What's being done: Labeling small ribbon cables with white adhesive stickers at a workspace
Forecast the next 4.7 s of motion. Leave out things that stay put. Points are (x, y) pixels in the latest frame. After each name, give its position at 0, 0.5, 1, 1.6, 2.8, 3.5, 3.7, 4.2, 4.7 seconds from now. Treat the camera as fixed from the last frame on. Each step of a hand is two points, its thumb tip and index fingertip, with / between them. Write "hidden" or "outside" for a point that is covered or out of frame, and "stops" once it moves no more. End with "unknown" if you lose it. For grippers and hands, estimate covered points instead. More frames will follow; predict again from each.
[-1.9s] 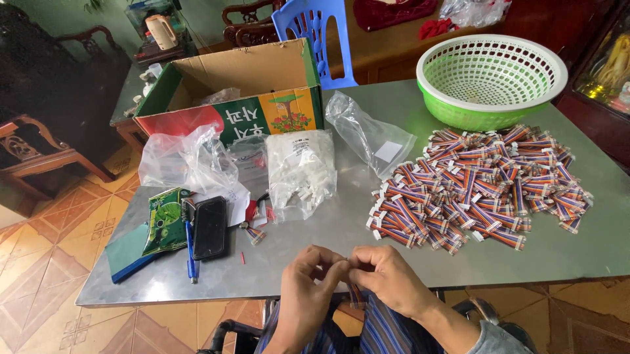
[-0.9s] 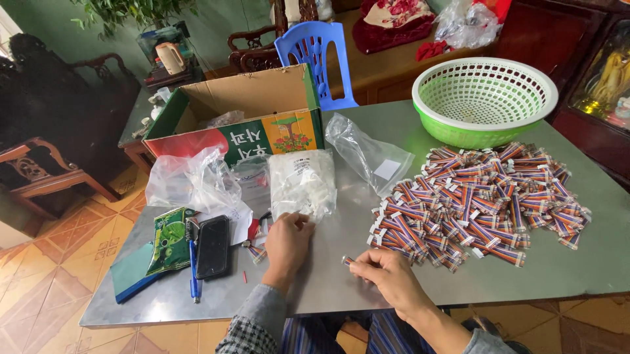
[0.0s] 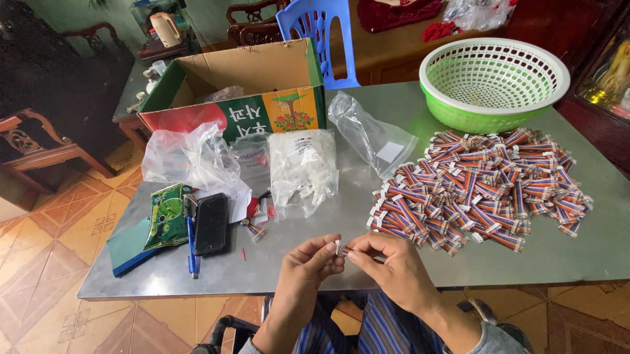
left hand: (334, 246)/(338, 240) (336, 250)/(342, 246) (337, 252)/(343, 247) stops
right hand: (351, 254)/(351, 263) (352, 254)/(352, 264) (351, 256)/(361, 271) (352, 261)/(356, 267) (347, 260)/(351, 272) (347, 261)/(351, 272) (348, 259)/(352, 265) stops

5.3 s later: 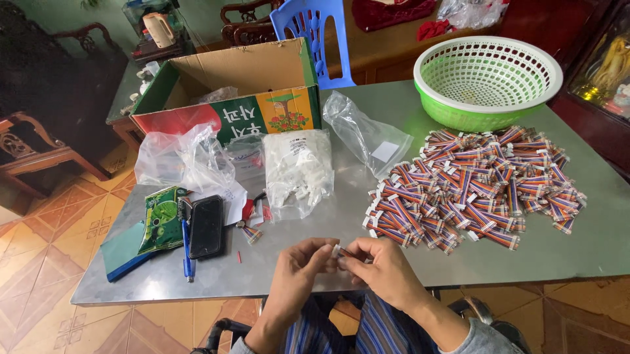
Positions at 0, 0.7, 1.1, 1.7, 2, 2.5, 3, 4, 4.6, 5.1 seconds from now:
small multicolored ribbon cable: (343, 254) (341, 254) (341, 253) (339, 251) (342, 249) (344, 246) (349, 238) (355, 188) stops
tiny white plastic connector: (336, 251) hidden hidden hidden hidden hidden (345, 235) (340, 174) stops
empty narrow clear plastic bag: (365, 136) (365, 136) (365, 136) (365, 136) (365, 136) (365, 136) (365, 136) (360, 130) (361, 108) (378, 58)
left hand: (330, 247)/(340, 244) (336, 248)/(338, 265) (335, 245)/(334, 261) (332, 241)/(334, 258) (334, 239)/(334, 257) (338, 239)/(338, 256) (340, 229)/(342, 245) (352, 207)/(352, 203) (365, 209)/(357, 200) (364, 211)/(362, 211)
right hand: (338, 258)/(344, 270) (341, 252)/(345, 265) (340, 255)/(344, 268) (338, 254)/(350, 270) (340, 252)/(349, 268) (346, 249)/(353, 263) (348, 240)/(353, 257) (362, 167)/(374, 158) (385, 138)/(380, 129) (389, 111)/(381, 92)

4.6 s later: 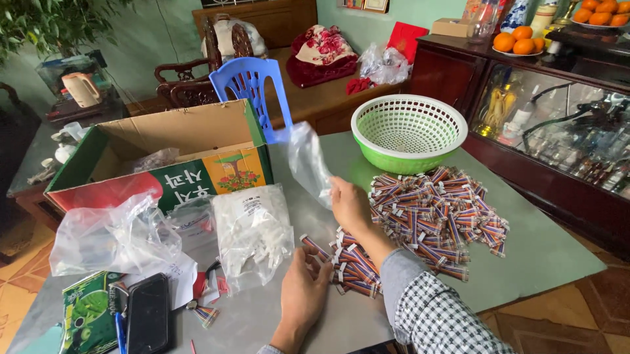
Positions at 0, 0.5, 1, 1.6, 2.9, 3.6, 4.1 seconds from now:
empty narrow clear plastic bag: (309, 163) (320, 120) (283, 102) (213, 138) stops
handful of multicolored ribbon cables: hidden hidden hidden hidden (347, 221) (409, 126) (398, 143)
left hand: (329, 265)/(319, 257) (329, 268)/(327, 268) (330, 268)/(326, 275) (315, 259)/(320, 258) (335, 271)/(332, 261) (338, 274)/(334, 265) (338, 271)/(336, 265)
right hand: (336, 190)/(330, 182) (337, 167)/(328, 151) (320, 148)/(308, 134) (316, 200)/(321, 188) (374, 224)/(344, 208) (409, 126)/(413, 112) (398, 224)/(394, 180)

